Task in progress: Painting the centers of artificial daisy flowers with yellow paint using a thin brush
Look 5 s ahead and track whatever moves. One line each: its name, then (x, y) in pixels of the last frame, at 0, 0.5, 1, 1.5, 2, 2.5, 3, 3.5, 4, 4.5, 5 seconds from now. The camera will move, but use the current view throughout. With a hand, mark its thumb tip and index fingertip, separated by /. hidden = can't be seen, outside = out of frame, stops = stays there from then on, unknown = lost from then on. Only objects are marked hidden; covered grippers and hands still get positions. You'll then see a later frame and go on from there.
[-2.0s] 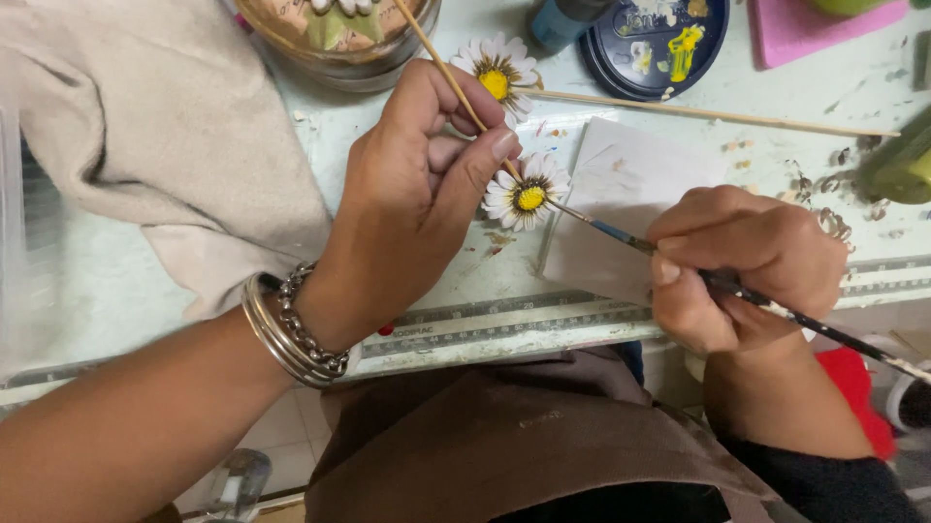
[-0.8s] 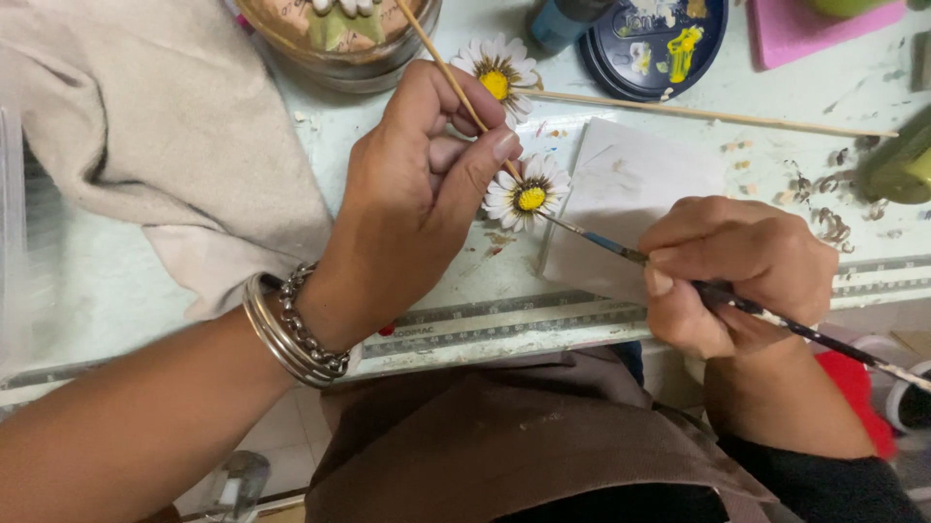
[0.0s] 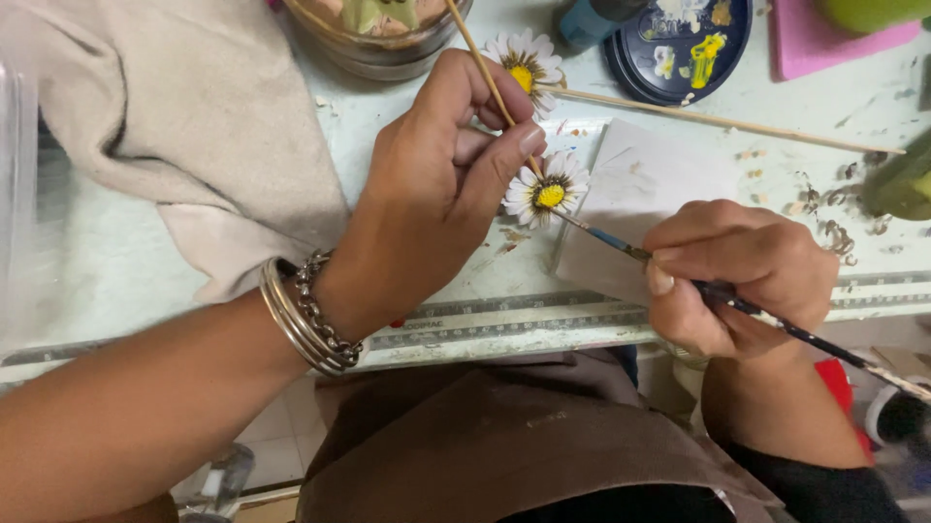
thin paintbrush with black and blue handle: (735, 301) (741, 297) (792, 274) (724, 317) (726, 321) (727, 315) (731, 308) (739, 306) (878, 188) (890, 138) (864, 153)
right hand: (657, 266)/(666, 258) (664, 262)/(663, 250) (742, 247)/(716, 220) (631, 276)/(638, 267) (624, 279)/(640, 266) (619, 269)/(627, 260) (626, 265)/(645, 249) (634, 260)/(650, 248) (809, 167)/(810, 159) (815, 91)/(821, 102) (772, 108)/(786, 108)

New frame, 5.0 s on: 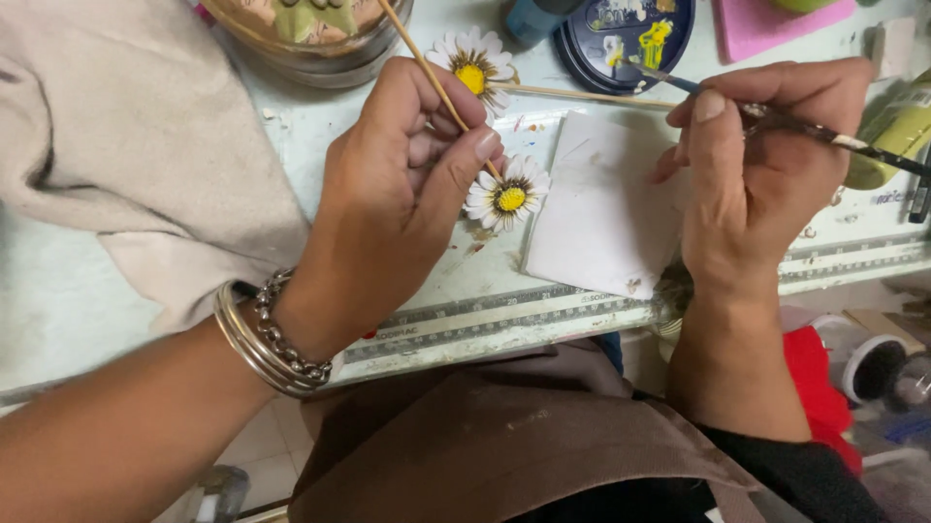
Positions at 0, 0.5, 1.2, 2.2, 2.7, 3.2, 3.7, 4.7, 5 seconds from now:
thin paintbrush with black and blue handle: (807, 129) (798, 125) (707, 300) (699, 296) (699, 295) (699, 301) (699, 311) (696, 313) (694, 319)
right hand: (718, 91)/(732, 90) (711, 93)/(715, 97) (621, 258)/(633, 249) (589, 256)/(589, 254) (595, 263)/(596, 251) (591, 262)/(591, 255) (590, 267)/(593, 271) (588, 269)/(599, 265) (585, 269)/(601, 263)

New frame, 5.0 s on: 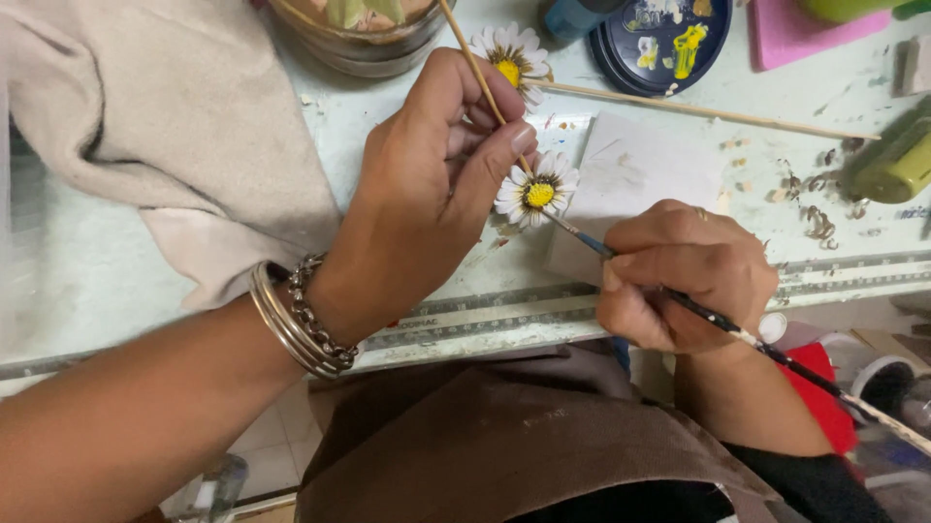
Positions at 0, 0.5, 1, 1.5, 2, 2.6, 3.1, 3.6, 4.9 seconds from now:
thin paintbrush with black and blue handle: (720, 321) (717, 327) (716, 321) (717, 322) (725, 315) (736, 300) (734, 303) (730, 314) (744, 306)
right hand: (611, 268)/(627, 263) (608, 272)/(615, 270) (605, 268)/(627, 257) (609, 269)/(615, 267) (621, 264)/(627, 264) (630, 250)/(648, 253) (628, 249)/(637, 266) (623, 266)/(637, 273) (632, 253)/(648, 262)

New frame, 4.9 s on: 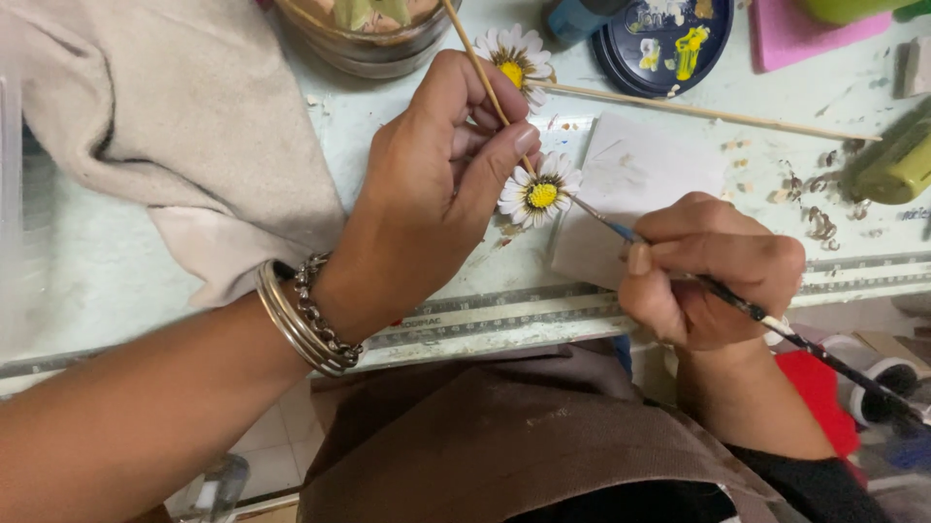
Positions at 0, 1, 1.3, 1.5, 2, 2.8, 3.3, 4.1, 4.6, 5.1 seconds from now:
thin paintbrush with black and blue handle: (743, 305) (903, 235) (891, 212) (885, 199) (871, 171) (829, 203) (831, 187) (818, 237) (842, 223) (866, 209)
wooden skewer: (465, 41) (450, 26) outside outside (459, 41) (471, 50) (467, 54) (473, 49) outside (452, 41)
right hand: (633, 254)/(648, 263) (862, 194)/(884, 199) outside outside (829, 147)/(825, 156) (812, 184)/(816, 195) (815, 160)/(814, 165) (774, 194)/(773, 210) unknown

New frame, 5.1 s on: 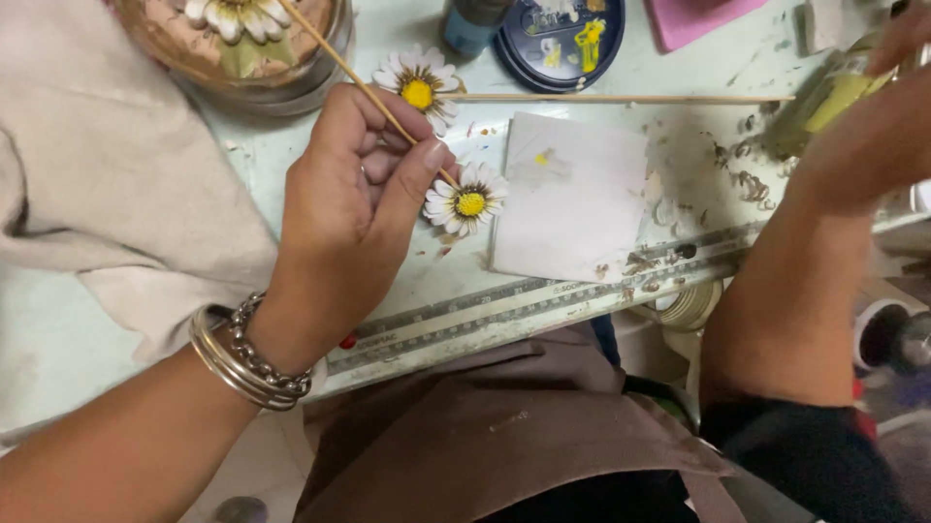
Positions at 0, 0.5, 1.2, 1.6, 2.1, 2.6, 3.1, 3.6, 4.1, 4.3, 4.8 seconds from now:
thin paintbrush with black and blue handle: (767, 172) (788, 156) (725, 184) (694, 205) (673, 242) (673, 259) (679, 255) (672, 261) (672, 260) (688, 253) (734, 107)
right hand: outside/(885, 67) (744, 135)/(756, 130) (677, 169)/(686, 172) (656, 196)/(648, 194) (616, 220)/(609, 217) (618, 234)/(613, 236) (630, 232)/(616, 232) (613, 237)/(615, 224) (616, 226)/(622, 225) (637, 220)/(634, 222) (684, 85)/(695, 89)

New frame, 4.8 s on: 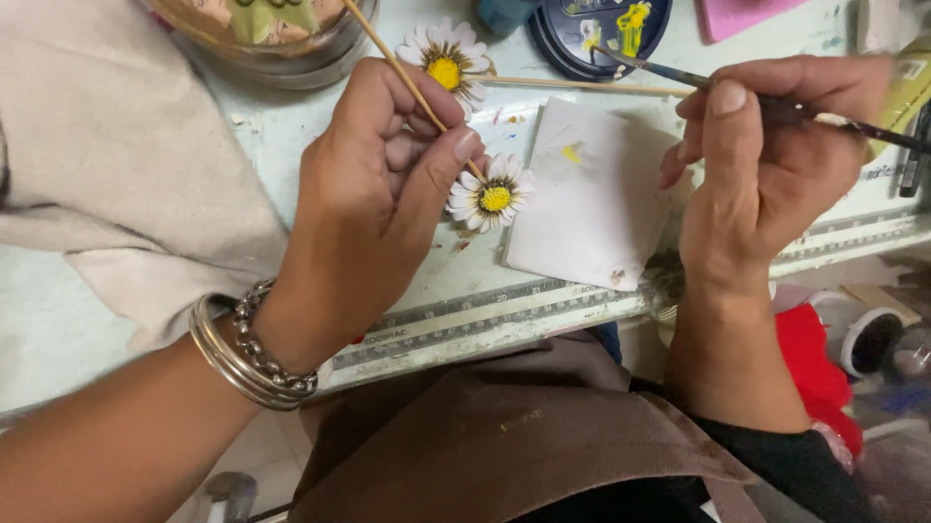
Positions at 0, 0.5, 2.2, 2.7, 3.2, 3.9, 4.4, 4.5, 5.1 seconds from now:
thin paintbrush with black and blue handle: (793, 109) (739, 262) hidden hidden hidden (804, 163) (806, 98) (804, 91) (838, 153)
wooden skewer: (386, 51) (387, 49) (363, 49) (368, 43) (374, 52) (381, 46) stops
right hand: (741, 81)/(747, 87) (701, 225)/(731, 230) unknown

